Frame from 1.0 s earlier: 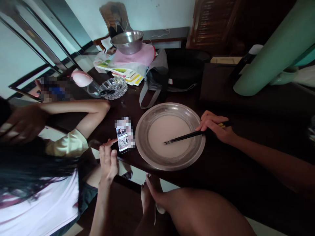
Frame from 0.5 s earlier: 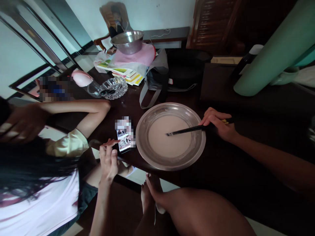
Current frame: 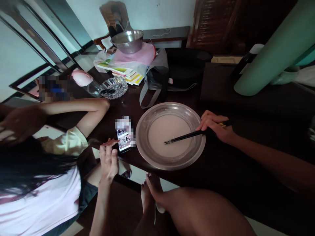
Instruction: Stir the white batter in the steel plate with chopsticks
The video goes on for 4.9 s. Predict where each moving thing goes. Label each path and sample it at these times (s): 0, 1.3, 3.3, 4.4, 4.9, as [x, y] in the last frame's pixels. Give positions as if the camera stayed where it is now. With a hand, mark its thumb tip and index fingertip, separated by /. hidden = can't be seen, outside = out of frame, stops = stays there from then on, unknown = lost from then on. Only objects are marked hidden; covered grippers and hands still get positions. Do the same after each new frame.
pair of black chopsticks: [198, 133] [200, 130] [202, 124] [199, 128] [201, 129]
left hand: [113, 150]/[119, 141] [120, 156]/[126, 144] unknown
right hand: [206, 120]/[203, 131] [208, 118]/[204, 129] [209, 113]/[206, 125] [205, 118]/[201, 128] [210, 117]/[205, 129]

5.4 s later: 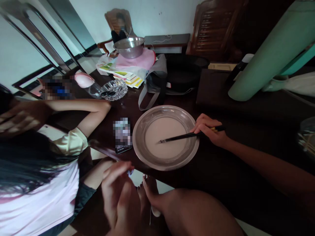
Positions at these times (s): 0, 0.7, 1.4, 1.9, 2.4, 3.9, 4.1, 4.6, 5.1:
pair of black chopsticks: [191, 134] [194, 127] [196, 124] [198, 128] [195, 126] [199, 129] [197, 126] [195, 133] [196, 126]
left hand: [126, 182]/[121, 169] [135, 139]/[142, 134] [137, 137]/[142, 138] [136, 137]/[141, 138] unknown
right hand: [199, 125]/[194, 133] [203, 117]/[199, 127] [205, 114]/[199, 122] [208, 113]/[200, 121] [204, 116]/[198, 124] [207, 115]/[200, 123] [207, 115]/[200, 123] stops

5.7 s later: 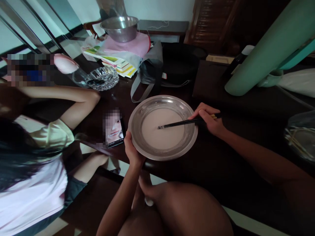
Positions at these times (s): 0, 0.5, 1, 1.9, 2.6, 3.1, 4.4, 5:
right hand: [199, 111]/[193, 121] [202, 111]/[195, 120] [200, 111]/[194, 119] [199, 111]/[194, 119] [202, 109]/[196, 116] [206, 107]/[198, 114] [203, 109]/[197, 118] [202, 109]/[195, 118]

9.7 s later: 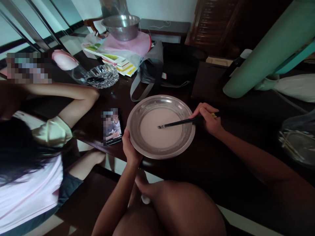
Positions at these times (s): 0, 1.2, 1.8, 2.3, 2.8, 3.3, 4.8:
pair of black chopsticks: [189, 121] [186, 125] [188, 127] [189, 121] [186, 126] [190, 121] [186, 126]

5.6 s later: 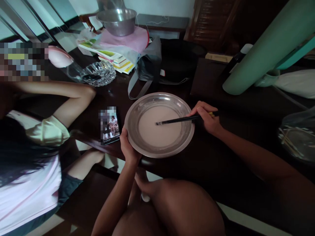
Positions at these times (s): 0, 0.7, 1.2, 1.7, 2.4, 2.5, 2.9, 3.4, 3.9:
pair of black chopsticks: [187, 119] [189, 121] [186, 124] [188, 125] [185, 125] [186, 121] [188, 123] [186, 122] [187, 126]

